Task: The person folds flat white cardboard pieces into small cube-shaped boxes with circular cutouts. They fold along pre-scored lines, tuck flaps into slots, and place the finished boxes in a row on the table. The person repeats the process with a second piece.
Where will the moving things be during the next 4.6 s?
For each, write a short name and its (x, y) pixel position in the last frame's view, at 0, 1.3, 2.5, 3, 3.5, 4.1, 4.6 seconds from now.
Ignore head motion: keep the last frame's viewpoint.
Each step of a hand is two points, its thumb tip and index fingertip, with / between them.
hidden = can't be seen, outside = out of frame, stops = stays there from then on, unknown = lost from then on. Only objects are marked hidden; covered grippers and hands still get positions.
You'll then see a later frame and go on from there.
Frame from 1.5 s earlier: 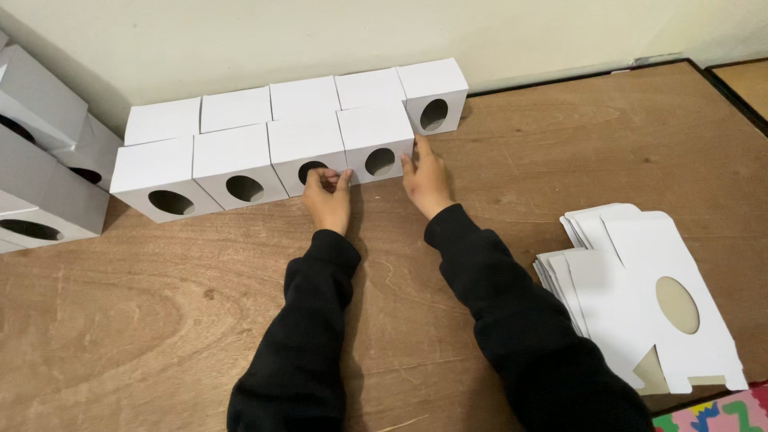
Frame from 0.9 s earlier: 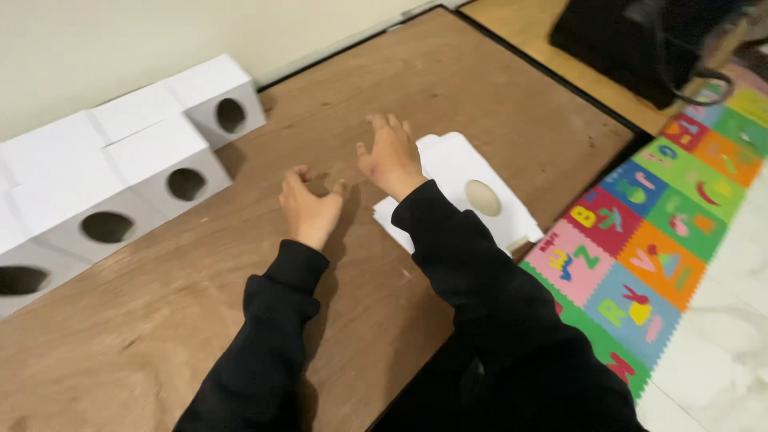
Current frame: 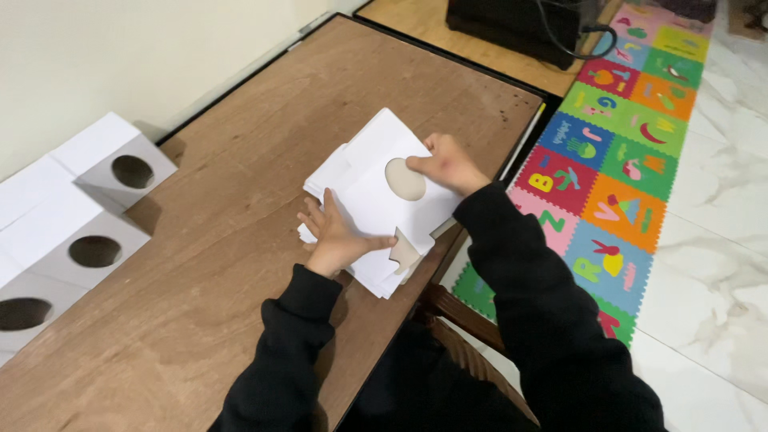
white cardboard box blank with oval cutout: (386, 198) (400, 292) (396, 295) (394, 294) (375, 265) (392, 235) (376, 243)
left hand: (401, 246)/(324, 192) (379, 220)/(377, 206) (365, 203)/(368, 213) (372, 208)/(367, 220) (330, 193)/(324, 198) (398, 241)/(399, 229) (369, 204)/(360, 208)
right hand: (404, 159)/(423, 158) (415, 211)/(411, 201) (391, 196)/(392, 212) (389, 209)/(393, 209) (391, 217)/(382, 208) (413, 193)/(408, 176) (396, 206)/(398, 198)

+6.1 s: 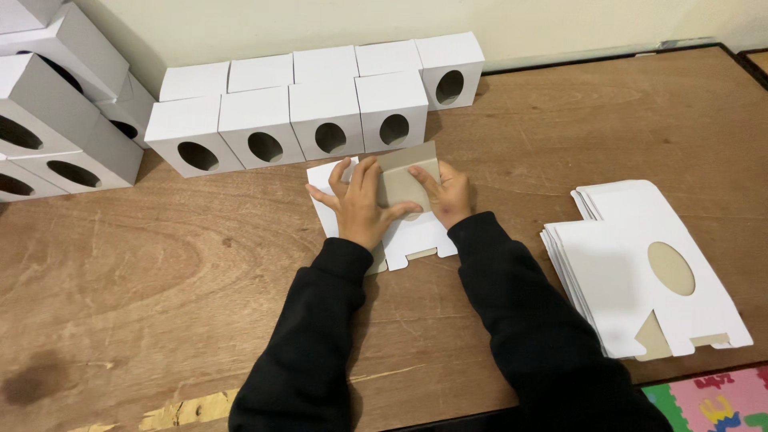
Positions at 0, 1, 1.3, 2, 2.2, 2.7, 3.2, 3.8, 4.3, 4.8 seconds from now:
white cardboard box blank with oval cutout: (390, 214) (399, 204) (399, 203) (400, 213) (402, 213) (402, 220) (407, 220) (416, 213) (401, 184) (403, 181)
left hand: (418, 201)/(379, 170) (322, 169)/(340, 170) (365, 175)/(331, 164) (370, 178)/(352, 190) (374, 181)/(353, 198) (379, 183)/(348, 200) (383, 184)/(358, 211) (389, 186)/(381, 203) (383, 168)/(381, 191) (387, 165)/(388, 187)
right hand: (409, 160)/(420, 181) (409, 180)/(431, 165) (410, 182)/(429, 166) (394, 192)/(409, 174) (400, 188)/(415, 176) (393, 194)/(406, 178) (400, 191)/(414, 176) (428, 185)/(434, 181) (438, 163)/(445, 143) (432, 156)/(448, 145)

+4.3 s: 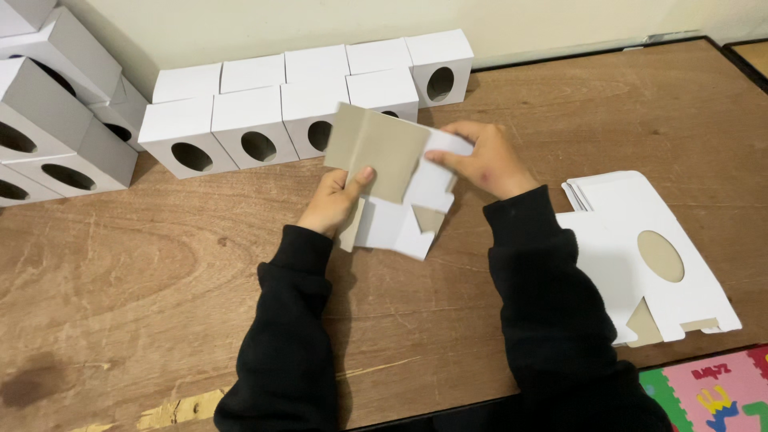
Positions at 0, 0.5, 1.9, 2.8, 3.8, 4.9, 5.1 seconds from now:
white cardboard box blank with oval cutout: (394, 180) (396, 177) (412, 196) (411, 193) (402, 184) (392, 175) (392, 174)
left hand: (376, 164)/(375, 187) (380, 161)/(381, 183) (417, 181)/(401, 190) (416, 181)/(399, 192) (403, 170)/(385, 185) (395, 165)/(377, 179) (392, 165)/(375, 183)
right hand: (429, 157)/(436, 138) (425, 152)/(441, 141) (427, 135)/(429, 146) (427, 155)/(434, 150) (413, 170)/(422, 147) (412, 187)/(418, 168) (408, 191)/(412, 170)

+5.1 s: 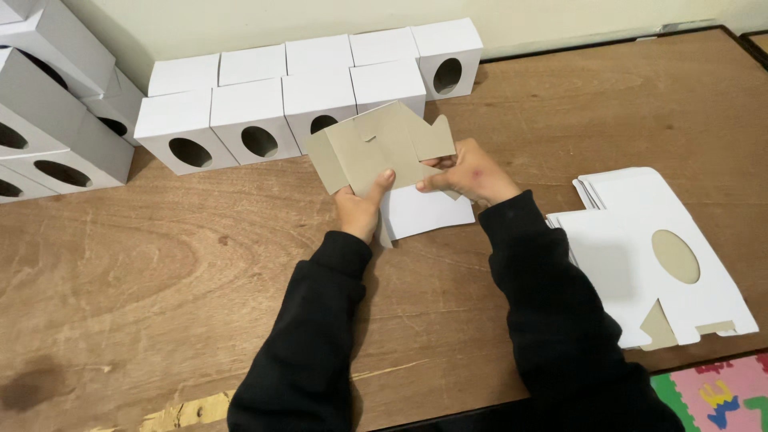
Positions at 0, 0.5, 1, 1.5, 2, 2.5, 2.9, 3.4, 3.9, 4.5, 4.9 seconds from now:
white cardboard box blank with oval cutout: (398, 170) (398, 167) (406, 154) (379, 148) (370, 149) (387, 144) (383, 143) (371, 141) (365, 135) (349, 123) (389, 117)
left hand: (399, 161)/(381, 179) (396, 168)/(368, 177) (386, 167)/(384, 161) (364, 154)/(362, 166) (358, 154)/(357, 165) (424, 192)/(379, 155) (416, 186)/(375, 155) (404, 177)/(366, 157) (395, 170)/(355, 152) (381, 170)/(348, 163) (408, 175)/(377, 152)
right hand: (415, 189)/(419, 166) (409, 174)/(419, 163) (426, 160)/(437, 149) (426, 167)/(444, 155) (417, 163)/(417, 158) (416, 168)/(435, 163) (417, 158)/(419, 152) (414, 174)/(412, 160) (421, 198)/(414, 172) (415, 165)/(427, 80) (352, 199)/(377, 148)

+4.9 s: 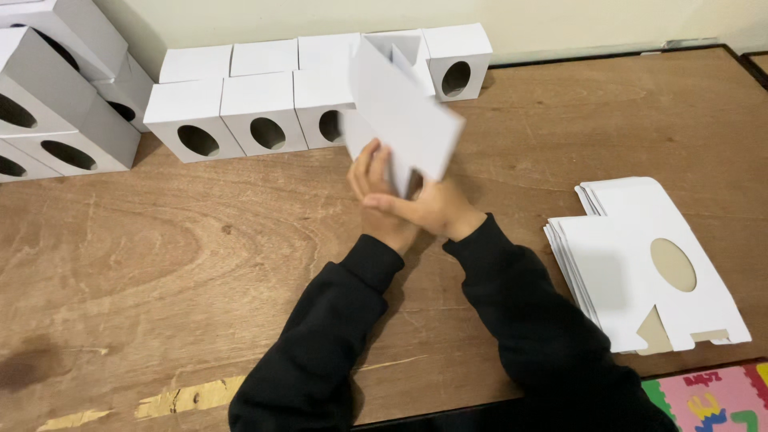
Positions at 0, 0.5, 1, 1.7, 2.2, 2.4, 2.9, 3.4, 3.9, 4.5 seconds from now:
white cardboard box blank with oval cutout: (398, 114) (418, 156) (408, 177) (399, 219) (396, 204) (392, 201) (403, 201) (418, 166) (418, 170) (397, 185)
left hand: (413, 173)/(385, 148) (414, 155)/(355, 100) (385, 144)/(370, 120) (419, 177)/(398, 154) (394, 150)/(372, 135) (386, 141)/(362, 129) (366, 124)/(347, 99) (336, 121)/(346, 122) (390, 146)/(383, 146) (342, 133)/(350, 163)
right hand: (359, 193)/(385, 143) (436, 161)/(429, 143) (439, 149)/(419, 125) (425, 138)/(432, 169) (411, 146)/(423, 176) (402, 158)/(423, 187) (407, 142)/(405, 165) (447, 110)/(434, 117) (400, 152)/(425, 131) (373, 170)/(394, 152)

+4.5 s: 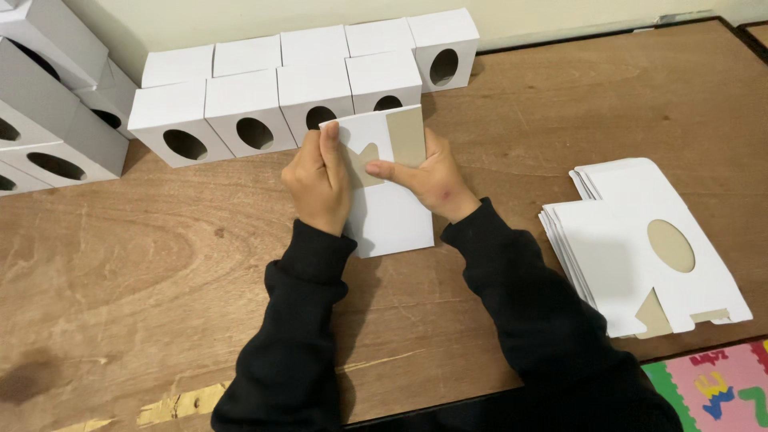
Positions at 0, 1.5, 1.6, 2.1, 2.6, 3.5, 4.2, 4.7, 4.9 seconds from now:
white cardboard box blank with oval cutout: (384, 180) (419, 139) (419, 140) (413, 122) (403, 157) (387, 127) (381, 175) (371, 159) (384, 172)
left hand: (324, 129)/(335, 159) (375, 145)/(374, 168) (378, 146)/(374, 169) (383, 148)/(381, 146) (417, 200)/(345, 103) (325, 134)/(329, 107) (354, 169)/(330, 94) (351, 126)/(362, 127) (367, 145)/(371, 152)
right hand: (357, 166)/(378, 147) (404, 112)/(437, 89) (404, 113)/(437, 92) (420, 109)/(486, 77) (400, 182)/(442, 63) (430, 179)/(431, 101) (415, 159)/(401, 132) (405, 141)/(401, 123) (413, 121)/(410, 149)

